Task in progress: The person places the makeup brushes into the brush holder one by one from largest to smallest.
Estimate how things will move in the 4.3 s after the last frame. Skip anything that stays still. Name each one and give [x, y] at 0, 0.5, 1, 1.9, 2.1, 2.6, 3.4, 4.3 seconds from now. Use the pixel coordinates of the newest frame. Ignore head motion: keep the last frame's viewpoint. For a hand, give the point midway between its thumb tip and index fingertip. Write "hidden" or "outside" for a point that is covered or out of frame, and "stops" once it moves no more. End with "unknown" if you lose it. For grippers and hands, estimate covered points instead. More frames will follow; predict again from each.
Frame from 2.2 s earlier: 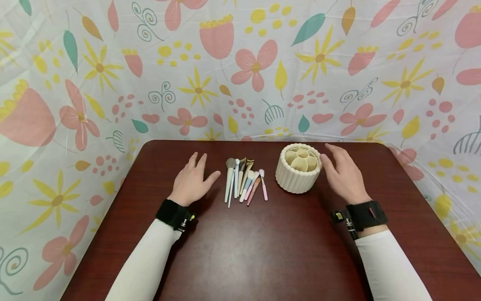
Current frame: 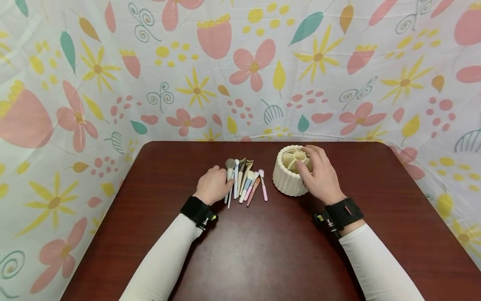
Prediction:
cream ribbed brush holder: [292, 171] [292, 170] [292, 170] [292, 170] [292, 170] [292, 170] [291, 170] [283, 175]
large fluffy powder brush: [228, 178] [227, 178] [226, 178] [226, 174] [225, 169] [228, 158] [236, 147] [246, 139]
left hand: [236, 183] [234, 182] [231, 182] [232, 178] [233, 170] [235, 158] [243, 148] [255, 143]
right hand: [307, 155] [307, 154] [307, 155] [308, 155] [307, 155] [307, 155] [306, 155] [296, 160]

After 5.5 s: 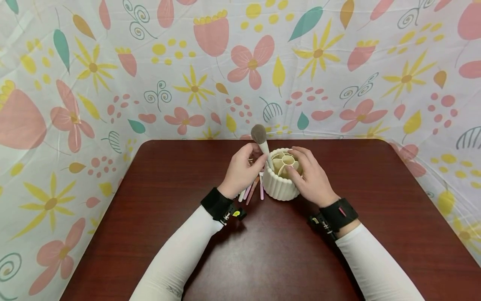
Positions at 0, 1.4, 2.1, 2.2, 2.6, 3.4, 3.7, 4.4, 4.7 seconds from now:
large fluffy powder brush: [265, 150] [272, 163] stops
left hand: [273, 155] [280, 163] [260, 148] [256, 148] [243, 153] [239, 174] [236, 174] [234, 178] [233, 178]

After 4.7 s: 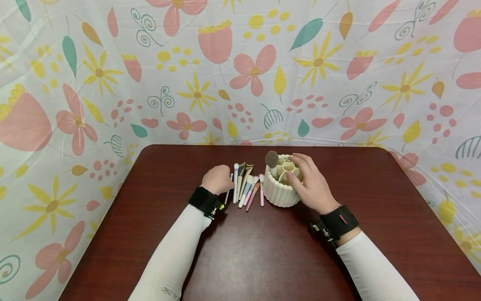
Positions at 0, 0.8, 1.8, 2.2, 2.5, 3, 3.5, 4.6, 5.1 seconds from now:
thin pale blue detail brush: [228, 192] [226, 191] [230, 176] [235, 169] [241, 166] [248, 161] [255, 160] [266, 163] [269, 168]
left hand: [234, 183] [234, 184] [237, 171] [244, 163] [248, 158] [253, 153] [260, 155] [271, 161] [273, 164]

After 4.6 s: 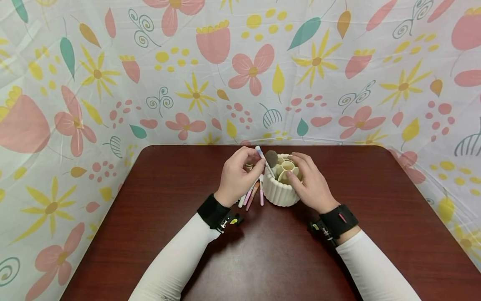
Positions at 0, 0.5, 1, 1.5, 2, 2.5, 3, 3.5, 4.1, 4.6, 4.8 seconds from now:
thin pale blue detail brush: [265, 163] [269, 168] [279, 171] stops
left hand: [270, 160] [272, 163] [270, 159] [253, 153] [243, 164] [243, 176] [241, 179] stops

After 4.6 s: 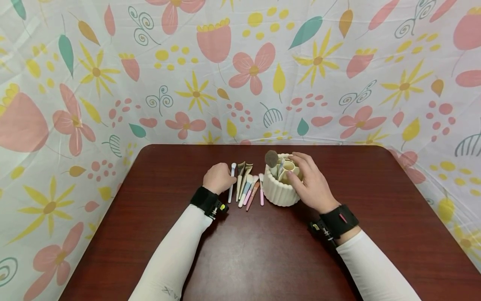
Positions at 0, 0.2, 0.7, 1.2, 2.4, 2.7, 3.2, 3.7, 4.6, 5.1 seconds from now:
white-bristled pale blue brush: [232, 183] [231, 183] [230, 181] [231, 168] [244, 153] [248, 153] [254, 155] [259, 157] [265, 158] [269, 162]
left hand: [238, 180] [238, 181] [238, 180] [239, 163] [252, 151] [254, 151] [261, 154] [266, 156] [272, 159] [276, 163]

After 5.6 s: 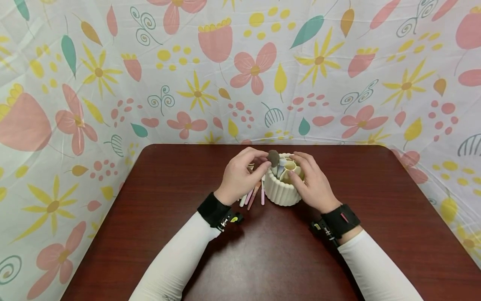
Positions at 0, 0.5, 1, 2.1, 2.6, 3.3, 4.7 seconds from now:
left hand: [276, 161] [264, 154] [257, 155] [248, 174] [248, 176] [245, 178] [245, 178]

